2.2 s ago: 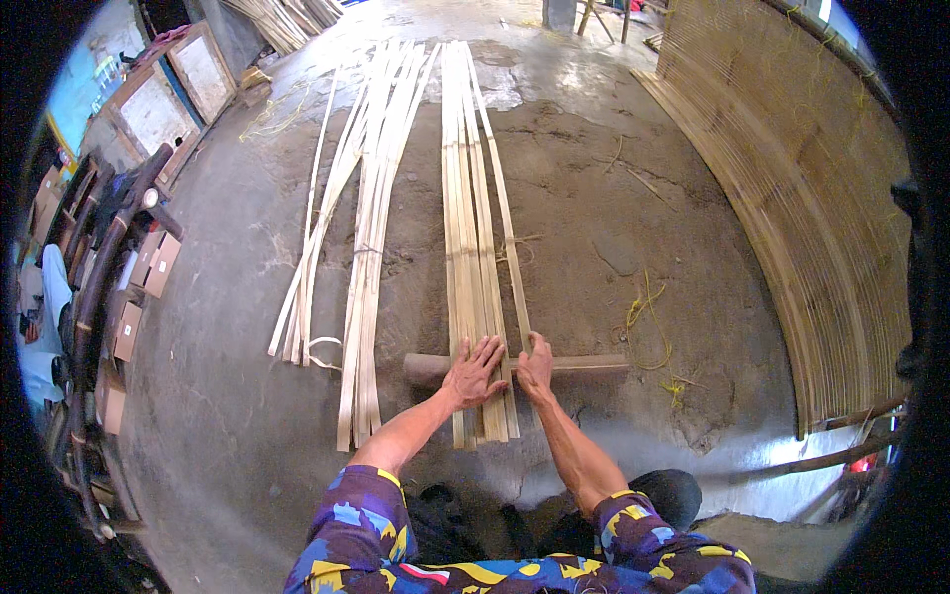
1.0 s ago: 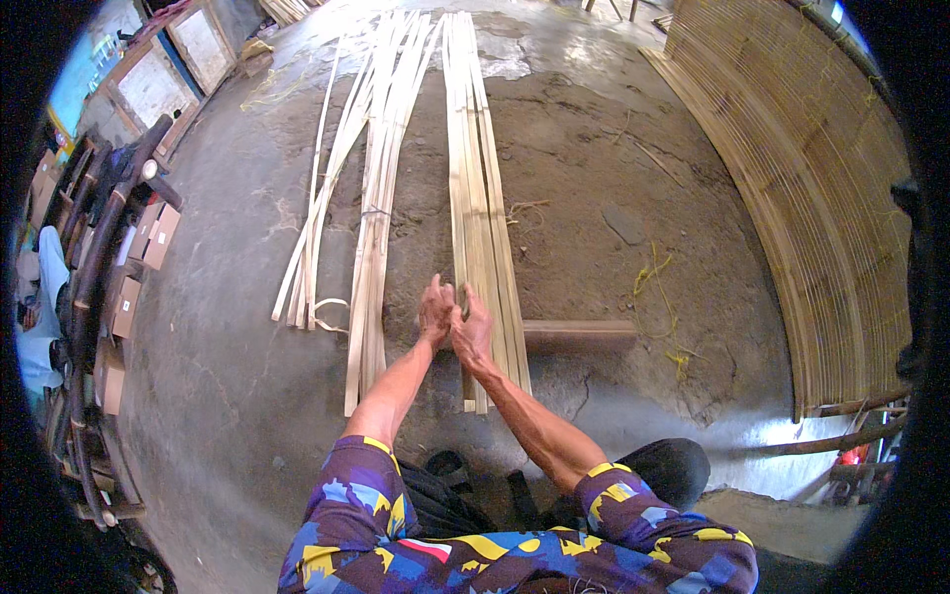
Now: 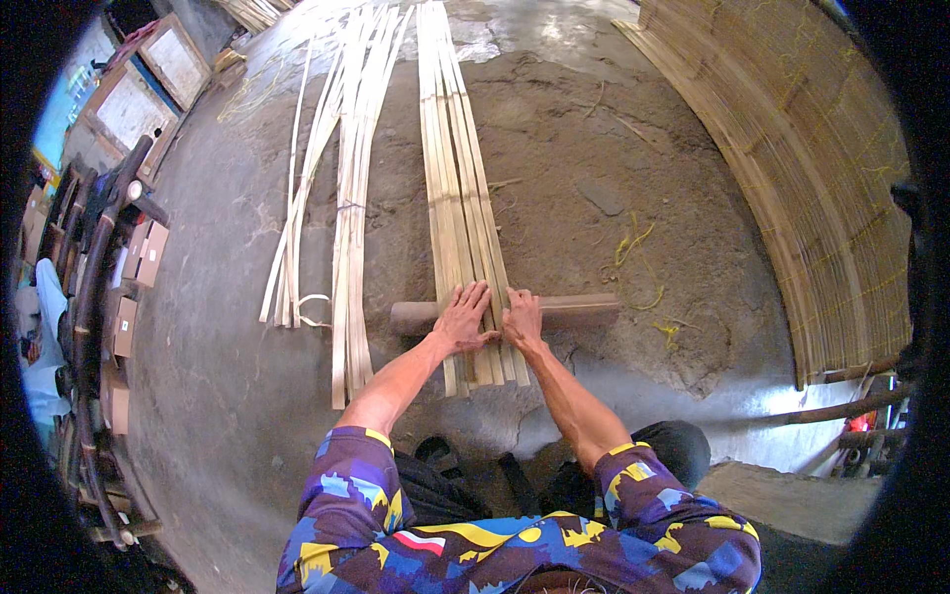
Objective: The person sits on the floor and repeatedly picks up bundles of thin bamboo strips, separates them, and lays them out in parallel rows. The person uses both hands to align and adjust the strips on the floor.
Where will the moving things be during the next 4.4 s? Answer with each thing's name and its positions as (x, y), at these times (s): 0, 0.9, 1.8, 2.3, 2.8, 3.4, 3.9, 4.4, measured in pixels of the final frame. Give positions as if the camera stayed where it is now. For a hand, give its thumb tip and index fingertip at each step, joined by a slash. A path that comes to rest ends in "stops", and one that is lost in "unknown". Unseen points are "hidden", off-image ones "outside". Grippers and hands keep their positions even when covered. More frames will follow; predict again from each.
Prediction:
right hand: (504, 310)/(508, 288) (495, 315)/(494, 295) (522, 301)/(524, 279) (490, 318)/(492, 303) (494, 324)/(499, 306) (493, 305)/(501, 280) (453, 294)/(458, 285) (473, 299)/(479, 274)

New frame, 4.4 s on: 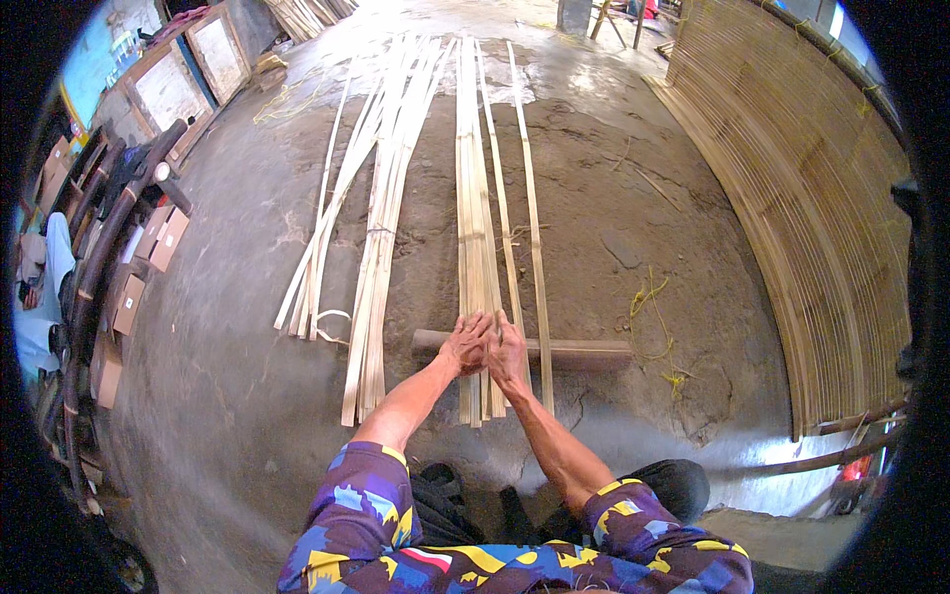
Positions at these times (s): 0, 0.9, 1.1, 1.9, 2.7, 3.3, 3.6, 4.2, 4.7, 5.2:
single bamboo strip: (506, 236) (509, 236) (511, 233) (587, 206) (608, 226) stops
right hand: (493, 335)/(502, 312) (516, 356)/(522, 335) (520, 327)/(533, 307) (590, 315)/(596, 299) (495, 357)/(506, 335) (554, 312)/(563, 300) (536, 343)/(545, 337) (592, 315)/(600, 304) (538, 338)/(543, 328) (556, 293)/(556, 301)

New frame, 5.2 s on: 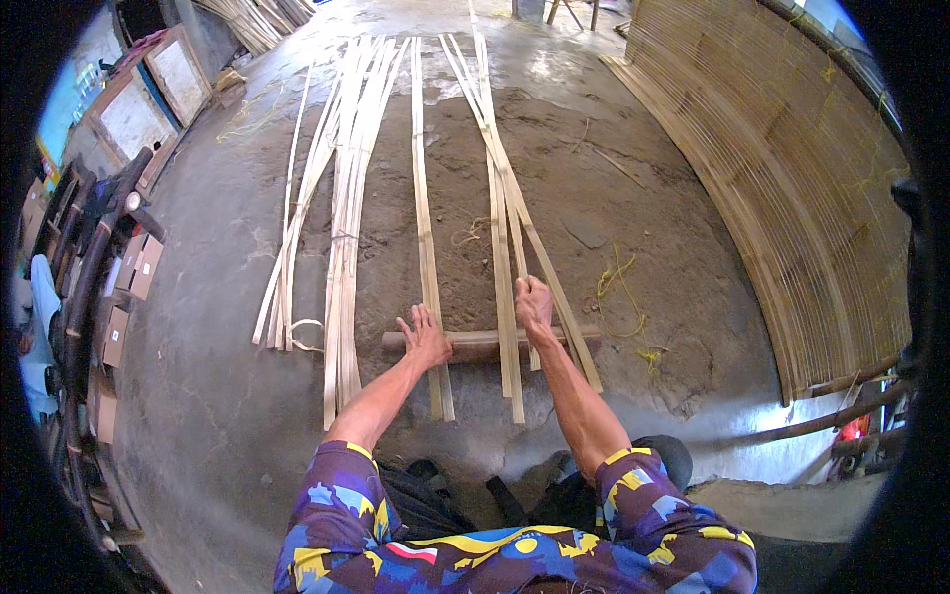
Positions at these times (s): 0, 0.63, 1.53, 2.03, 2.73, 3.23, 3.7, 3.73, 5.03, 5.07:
bundle of flat bamboo strips: (425, 233) (421, 238) (420, 211) (486, 205) (486, 198) (498, 156) stops
thick bundle of pale bamboo strips: (344, 236) (344, 236) (344, 236) (344, 236) (347, 239) (336, 203) (420, 186) (420, 186) (460, 175) (466, 172)
thin dark tie string: (344, 236) (344, 236) (344, 236) (344, 236) (344, 236) (345, 206) (430, 188) (431, 189) (458, 183) (463, 180)
left hand: (448, 342)/(426, 311) (495, 298)/(489, 285) (431, 311)/(429, 308) (488, 256)/(487, 255) (368, 387)/(340, 374) (346, 366)/(345, 352) (517, 342)/(492, 333) (518, 346)/(491, 339) (561, 343)/(568, 350) (566, 347)/(574, 355)
right hand: (518, 281)/(520, 289) (493, 294)/(493, 303) (558, 314)/(566, 308) (496, 301)/(488, 309) (510, 342)/(524, 332) (486, 337)/(492, 320) (455, 295)/(468, 297) (457, 294)/(470, 298) (502, 296)/(508, 300) (510, 299)/(518, 302)

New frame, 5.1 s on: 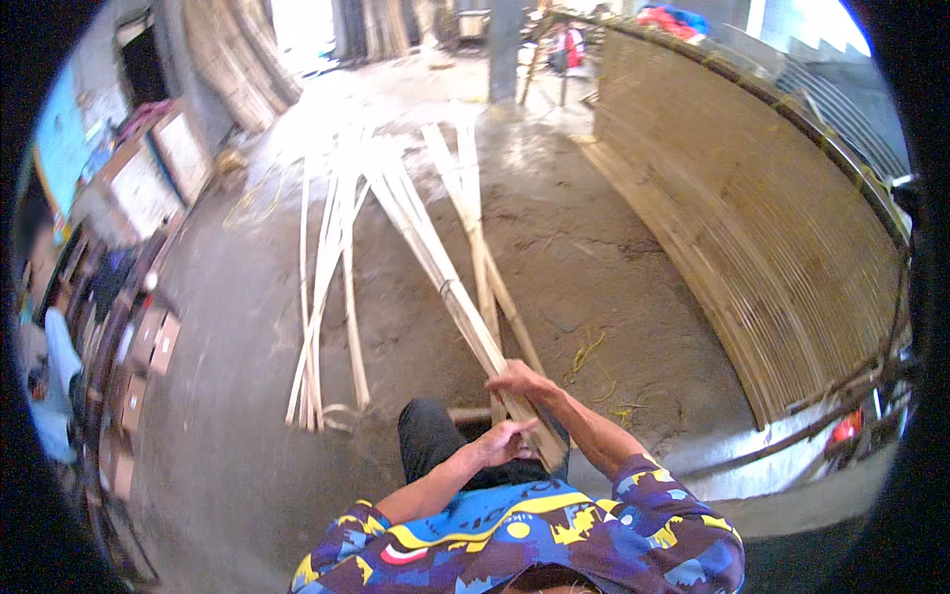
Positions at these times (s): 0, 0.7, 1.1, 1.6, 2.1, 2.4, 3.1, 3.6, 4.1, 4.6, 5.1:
thick bundle of pale bamboo strips: (447, 285) (459, 300) (459, 299) (458, 299) (457, 298) (452, 296) (471, 320) (445, 281) (402, 310) (420, 349) (366, 281)
thin dark tie string: (447, 285) (512, 384) (514, 390) (514, 385) (500, 389) hidden hidden hidden hidden hidden hidden
left hand: (534, 420)/(541, 426) (512, 386)/(502, 385) (507, 384)/(506, 387) (518, 384)/(511, 384) (479, 386)/(471, 385) (286, 347)/(289, 352) (475, 294)/(482, 307) (444, 249)/(449, 269) (527, 393)/(527, 369) (338, 428)/(305, 360) (383, 287)/(374, 277)
right hand: (489, 385)/(496, 387) (563, 503)/(569, 484) (562, 504)/(568, 485) (563, 504)/(569, 485) (563, 505)/(570, 486) (565, 504)/(572, 485) (595, 542)/(599, 514) (607, 459)/(646, 390) (438, 319)/(432, 300) (467, 326)/(461, 310) (393, 380)/(424, 321)

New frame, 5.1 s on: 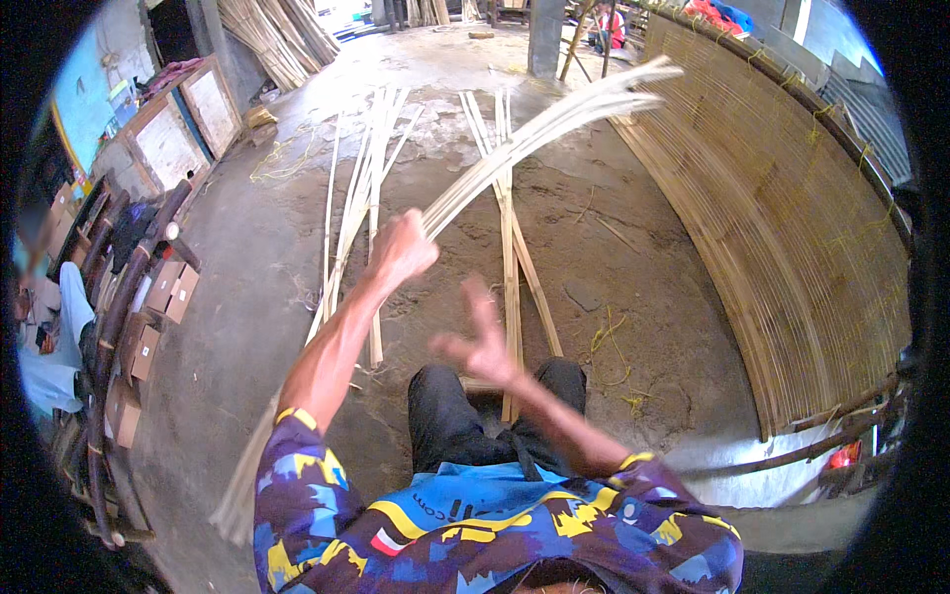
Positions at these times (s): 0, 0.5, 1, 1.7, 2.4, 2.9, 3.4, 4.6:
thick bundle of pale bamboo strips: (408, 241) (419, 254) (410, 267) (413, 306) (405, 322) (444, 323) (445, 310) (441, 292)
slim bunch of bamboo strips: (374, 223) (374, 223) (374, 223) (374, 223) (374, 223) (374, 223) (372, 260) (299, 275)
left hand: (428, 248)/(418, 238) (457, 189)/(411, 152) (408, 441)/(406, 432) (419, 371)/(423, 371) (424, 470)/(410, 463) (425, 408)/(418, 419) (401, 356)/(381, 344) (421, 398)/(416, 363)
right hand: (433, 341)/(468, 285) (382, 332)/(381, 333) (403, 248)/(394, 248) (393, 424)/(380, 442) (384, 398)/(388, 407) (442, 386)/(439, 396) (461, 416)/(465, 416) (445, 406)/(466, 391)

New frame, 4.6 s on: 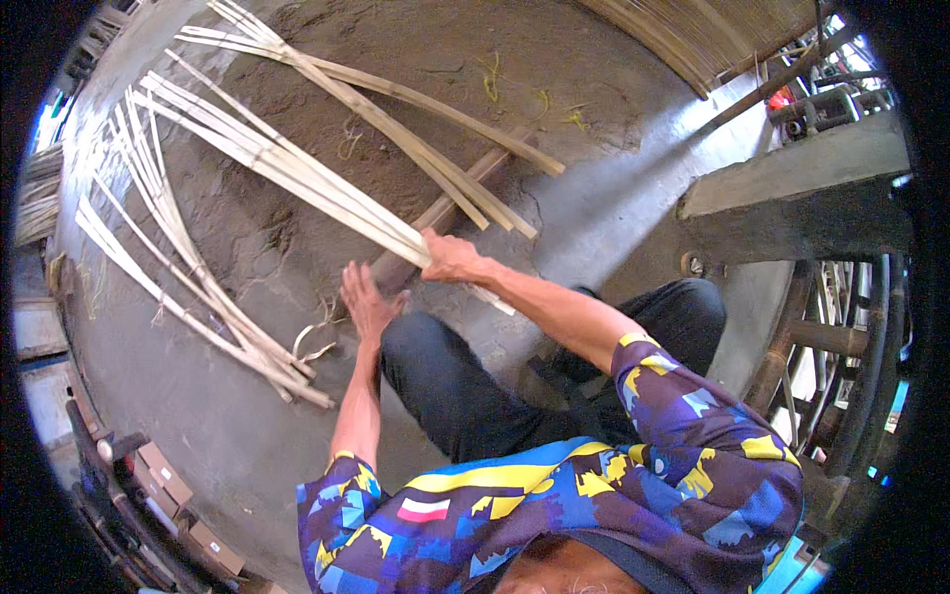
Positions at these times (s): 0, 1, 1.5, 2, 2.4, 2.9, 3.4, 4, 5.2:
thick bundle of pale bamboo strips: (304, 175) (302, 190) (288, 180) (288, 182) (287, 170) (290, 173) (285, 161) (286, 172) (272, 214)
loose bunch of bamboo strips: (190, 260) (190, 260) (190, 260) (190, 260) (190, 260) (209, 291) (202, 266) (189, 291) (197, 311)
short thick bamboo log: (445, 212) (465, 349) (432, 315) (418, 315) stops
left hand: (395, 296)/(355, 270) (404, 437)/(385, 394) (380, 412)/(357, 374) (375, 369)/(345, 346) (293, 332)/(262, 364) (289, 348)/(257, 359) (292, 338)/(278, 348) (282, 358)/(290, 334) (328, 234)/(341, 234)
right hand: (426, 278)/(429, 243) (417, 278)/(421, 243) (423, 274)/(425, 240) (444, 287)/(438, 239) (462, 283)/(457, 236) (474, 280)/(461, 231) (473, 282)/(463, 238) (458, 286)/(449, 242) (400, 311)/(406, 293)

